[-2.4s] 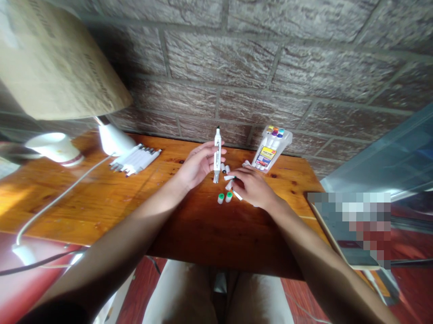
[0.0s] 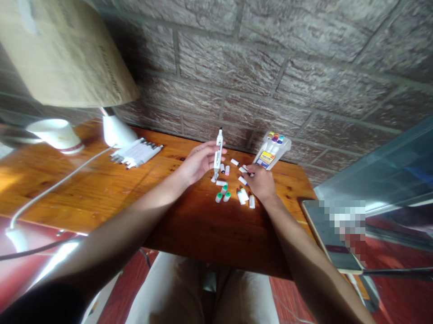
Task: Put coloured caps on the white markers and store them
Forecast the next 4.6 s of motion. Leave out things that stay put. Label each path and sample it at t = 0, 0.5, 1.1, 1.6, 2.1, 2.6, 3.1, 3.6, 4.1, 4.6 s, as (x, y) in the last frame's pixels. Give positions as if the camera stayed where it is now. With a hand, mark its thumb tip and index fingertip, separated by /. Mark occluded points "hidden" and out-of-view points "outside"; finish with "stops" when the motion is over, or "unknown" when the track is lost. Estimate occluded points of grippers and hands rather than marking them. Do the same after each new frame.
white dual-tip marker: (218, 154) (218, 153) (222, 150) (221, 151) (223, 153) (222, 153) (223, 154) (220, 151) (228, 166) (232, 169)
white cap with green end: (227, 196) (227, 196) (227, 196) (227, 196) (227, 198) (232, 192) (236, 180) (239, 174) (243, 159) (239, 163)
white cap with green end: (243, 170) (240, 186) (232, 189) stops
left hand: (220, 148)/(223, 143) (220, 150)/(225, 143) (223, 148)/(227, 141) (221, 147)/(228, 142) (222, 149)/(230, 145) (222, 150)/(230, 145) (223, 150)/(230, 146) (220, 147)/(225, 146) (229, 160)/(239, 158) (231, 166)/(239, 162)
right hand: (245, 172)/(243, 169) (235, 189)/(232, 188) (244, 185)/(239, 181) (235, 198)/(231, 191) (228, 202)/(225, 200) (233, 197)/(230, 194) (234, 186)/(233, 180) (237, 176)/(238, 173) (246, 162)/(243, 160) (244, 165)/(246, 167)

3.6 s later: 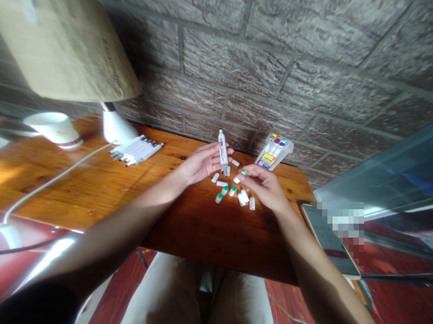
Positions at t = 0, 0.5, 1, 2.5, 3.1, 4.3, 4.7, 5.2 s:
white dual-tip marker: (223, 153) (230, 169) (234, 171) (285, 161) (278, 164) (285, 165) (276, 167) (289, 165)
white cap with green end: (240, 176) (245, 162) (241, 165) (238, 174) (236, 172) stops
left hand: (222, 148)/(228, 148) (231, 162)/(241, 161) (234, 168)/(242, 165) (242, 186)/(240, 176) (242, 183)/(238, 173) stops
right hand: (239, 179)/(239, 176) (248, 165)/(245, 163) (246, 168)/(247, 170) (264, 163)/(264, 158) (254, 168)/(256, 164) (258, 167)/(260, 162) (252, 169)/(253, 166) (261, 165)/(262, 163)

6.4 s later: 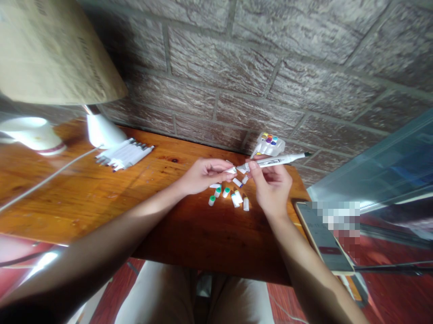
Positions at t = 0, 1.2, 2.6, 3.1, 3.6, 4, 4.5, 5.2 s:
white dual-tip marker: (274, 161) (271, 163) (285, 155) (285, 155) (276, 156) (262, 160) (256, 158) (255, 158)
white cap with green end: (231, 170) (231, 170) (223, 188) (223, 186) (223, 183) (222, 162) (227, 164) (226, 169)
left hand: (234, 179)/(234, 170) (236, 173)/(235, 181) (223, 193)/(227, 187) (221, 191)/(227, 184) (223, 190)/(224, 180) (224, 169)/(223, 161) (224, 165)/(231, 164) (226, 177)/(228, 168)
right hand: (250, 163)/(251, 159) (249, 165)/(250, 163) (273, 151)/(270, 162) (273, 151)/(269, 162) (275, 150)/(264, 157) (263, 154)/(251, 156) (253, 160)/(246, 158) (251, 161)/(244, 161)

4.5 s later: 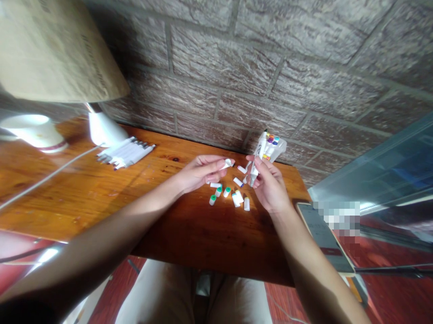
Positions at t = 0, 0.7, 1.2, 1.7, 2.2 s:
left hand: (225, 164)/(232, 164) (227, 177)/(229, 168) (227, 174)/(230, 168) (227, 170)/(233, 169) (226, 164)/(235, 173)

